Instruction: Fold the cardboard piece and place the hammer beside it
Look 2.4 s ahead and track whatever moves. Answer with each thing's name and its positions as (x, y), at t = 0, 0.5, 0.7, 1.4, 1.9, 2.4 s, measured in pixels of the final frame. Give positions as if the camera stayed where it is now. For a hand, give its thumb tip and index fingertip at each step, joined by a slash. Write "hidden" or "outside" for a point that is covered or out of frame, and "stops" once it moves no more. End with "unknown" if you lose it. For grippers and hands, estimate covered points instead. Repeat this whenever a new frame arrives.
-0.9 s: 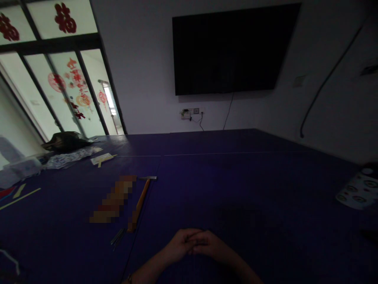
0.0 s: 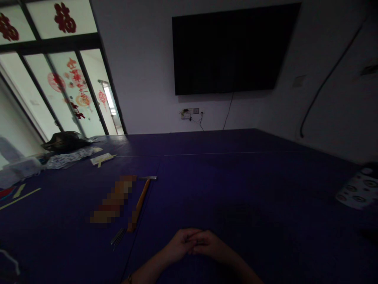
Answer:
left hand: (200, 243)/(205, 239) (200, 243)/(205, 238) (200, 244)/(205, 238) (200, 247)/(206, 236) (199, 244)/(203, 229) (197, 241)/(201, 228)
right hand: (193, 253)/(187, 251) (193, 253)/(187, 251) (193, 254)/(188, 252) (191, 250)/(186, 247) (198, 249)/(190, 243) (198, 248)/(192, 240)

